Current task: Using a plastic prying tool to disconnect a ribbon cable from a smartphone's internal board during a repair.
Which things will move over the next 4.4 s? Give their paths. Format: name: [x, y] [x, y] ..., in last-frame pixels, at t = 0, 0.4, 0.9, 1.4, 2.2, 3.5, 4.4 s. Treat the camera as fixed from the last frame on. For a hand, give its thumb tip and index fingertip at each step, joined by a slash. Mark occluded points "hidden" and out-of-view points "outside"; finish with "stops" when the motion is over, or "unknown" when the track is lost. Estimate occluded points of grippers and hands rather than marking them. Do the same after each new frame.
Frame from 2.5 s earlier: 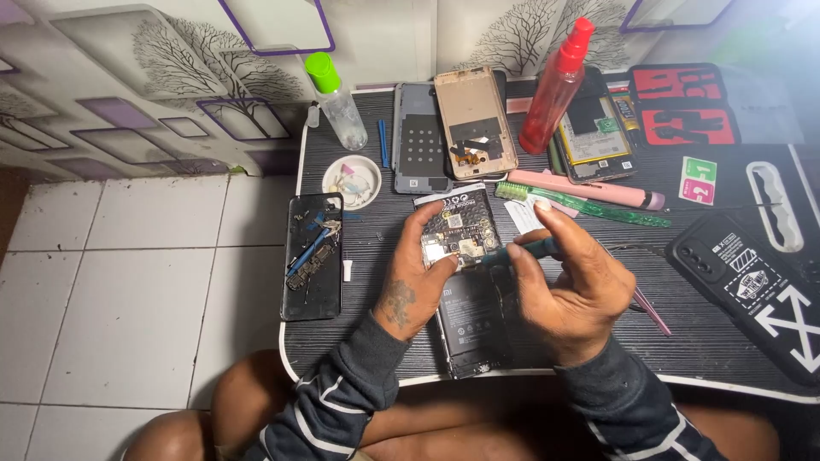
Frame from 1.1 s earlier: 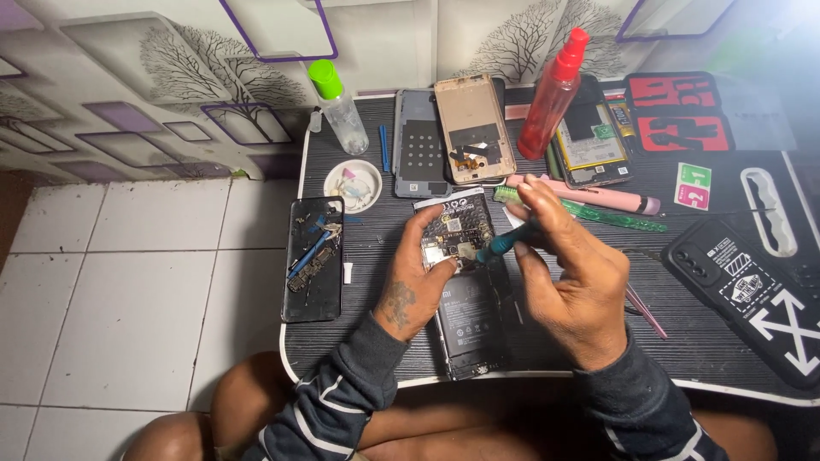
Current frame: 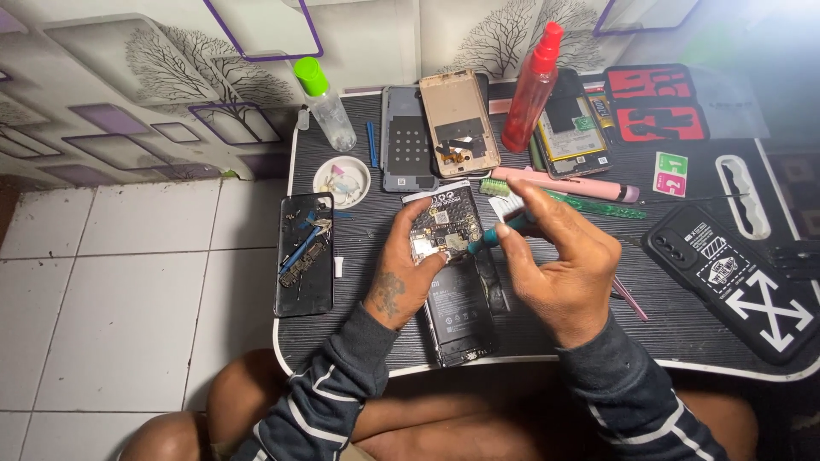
opened smartphone with exposed battery: [452, 287] [452, 288] [452, 288] [452, 286] [452, 286] [451, 282] [455, 267]
teal precision screwdriver: [497, 234] [493, 232] [494, 237] [499, 235] [500, 237] [575, 270] [525, 252]
left hand: [442, 254]/[431, 200] [443, 254]/[432, 200] [442, 255]/[433, 199] [443, 255]/[433, 200] [442, 255]/[434, 200] [432, 256]/[413, 194] [443, 240]/[426, 197]
right hand: [505, 219]/[518, 185] [504, 226]/[513, 179] [500, 220]/[514, 177] [497, 228]/[511, 183] [506, 226]/[518, 183] [571, 219]/[565, 175] [500, 280]/[496, 261]

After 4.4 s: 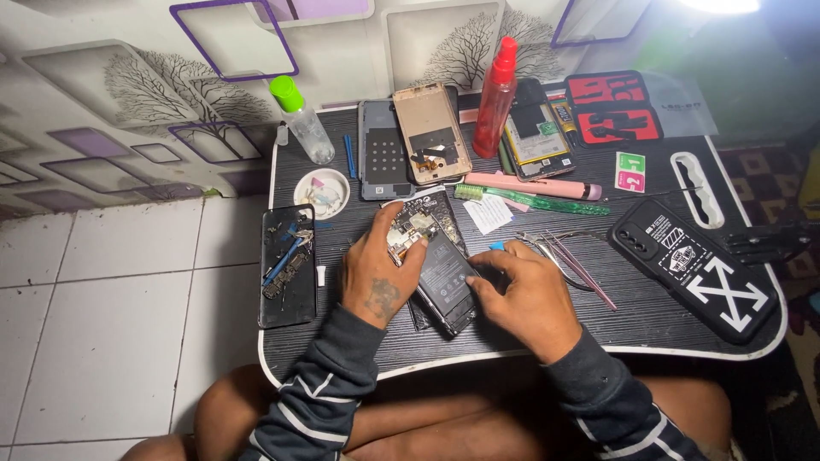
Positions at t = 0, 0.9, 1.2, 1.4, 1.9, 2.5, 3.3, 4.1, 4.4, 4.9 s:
opened smartphone with exposed battery: [436, 269] [440, 270] [443, 272] [443, 272] [445, 274] [452, 274] [440, 270] stops
teal precision screwdriver: [500, 251] [505, 184] [496, 179] [495, 178] [574, 200] [554, 235] [462, 210] stops
thin antenna cable: hidden hidden hidden hidden [529, 229] [488, 233] hidden hidden hidden hidden
left hand: [422, 244]/[403, 203] [405, 239]/[388, 209] [410, 242]/[393, 214] [406, 239]/[392, 212] [404, 239]/[398, 216] [442, 239]/[448, 224] [396, 233]/[406, 199] [421, 239]/[436, 196] stops
right hand: [479, 279]/[474, 261] [486, 213]/[487, 203] [485, 207]/[485, 202] [487, 209]/[486, 202] [557, 228]/[551, 225] [524, 227]/[524, 227] [489, 234]/[465, 225] [458, 251]/[457, 243] [461, 252]/[460, 245] [460, 255]/[458, 254]

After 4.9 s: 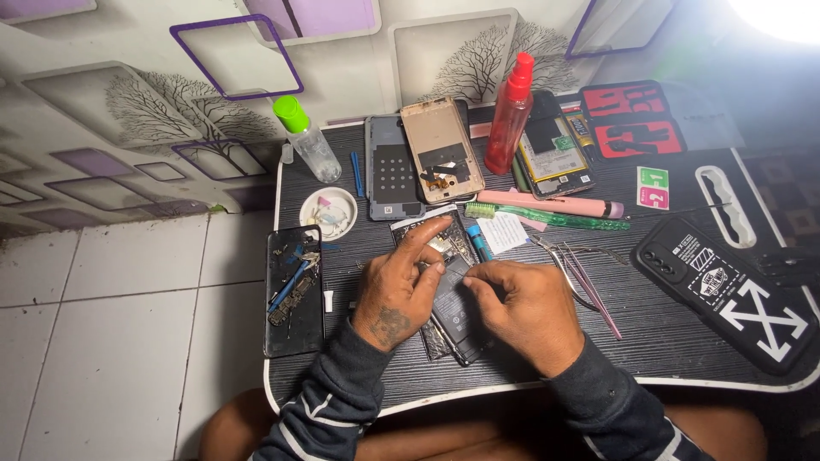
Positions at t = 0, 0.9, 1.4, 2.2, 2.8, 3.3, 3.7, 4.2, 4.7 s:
opened smartphone with exposed battery: [452, 295] [455, 290] [450, 289] [469, 283] [472, 283] [461, 296] [463, 309] stops
flat black printed box: [446, 227] [446, 227] [446, 227] [428, 241] [432, 244] [408, 277] [467, 349] stops
thin antenna cable: hidden hidden [468, 280] [489, 284] [474, 280] [463, 277] [467, 275] [463, 271] [459, 270]
left hand: [433, 263]/[448, 218] [463, 292]/[445, 210] [450, 297]/[408, 214] [492, 382]/[482, 303] [442, 305]/[412, 205] [441, 317]/[414, 223] [459, 345]/[450, 242] [440, 281]/[442, 263] [447, 271]/[445, 270]
right hand: [473, 279]/[470, 277] [489, 272]/[489, 274] [484, 289]/[484, 295] [504, 299]/[504, 301] [491, 294]/[491, 293] [477, 289]/[478, 287] [486, 282]/[490, 290] [482, 268]/[485, 274] [472, 266]/[472, 267]

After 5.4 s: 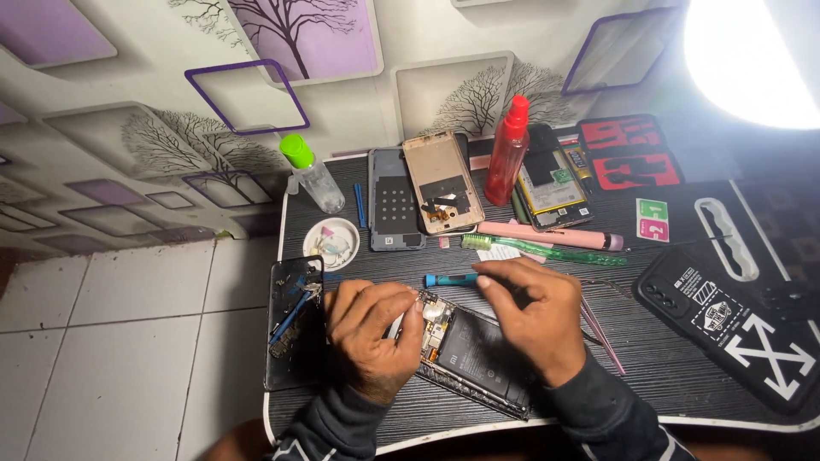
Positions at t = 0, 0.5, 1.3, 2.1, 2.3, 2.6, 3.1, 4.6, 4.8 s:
thin antenna cable: [455, 303] [452, 302] [466, 329] [448, 302] stops
left hand: [413, 298]/[415, 304] [441, 317]/[439, 316] [440, 309]/[439, 296] [438, 302]/[440, 303] [440, 302]/[442, 304] [443, 302]/[443, 306] [444, 303]/[444, 307] [436, 303]/[434, 299] [437, 302]/[433, 298]
right hand: [480, 277]/[475, 270] [458, 271]/[451, 286] [465, 337]/[476, 354] [454, 298]/[452, 301] [451, 304]/[451, 305] [455, 301]/[454, 304] [456, 301]/[459, 307] [462, 302]/[467, 306] [462, 303]/[467, 307]

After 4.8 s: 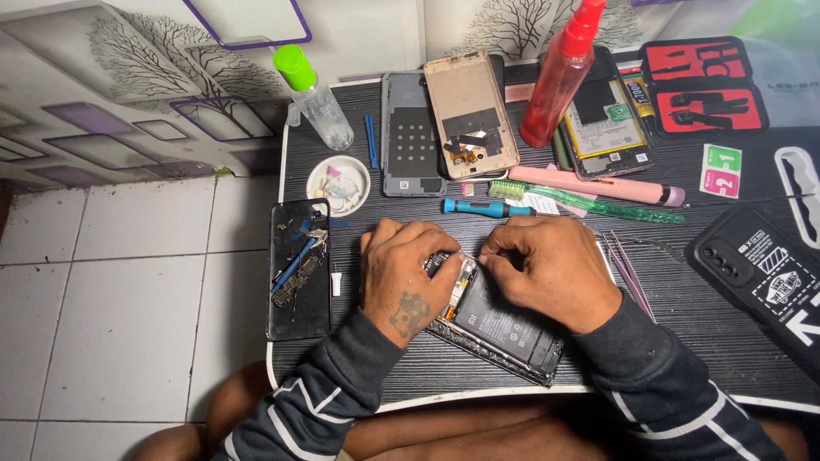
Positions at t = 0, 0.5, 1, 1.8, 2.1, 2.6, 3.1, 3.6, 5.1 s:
left hand: [460, 256]/[456, 251] [462, 256]/[459, 251] [459, 254]/[459, 250] [465, 253]/[459, 249] [465, 257]/[460, 248] [461, 255]/[460, 248] [458, 274]/[459, 267] [467, 268]/[465, 258] [469, 261]/[470, 264]

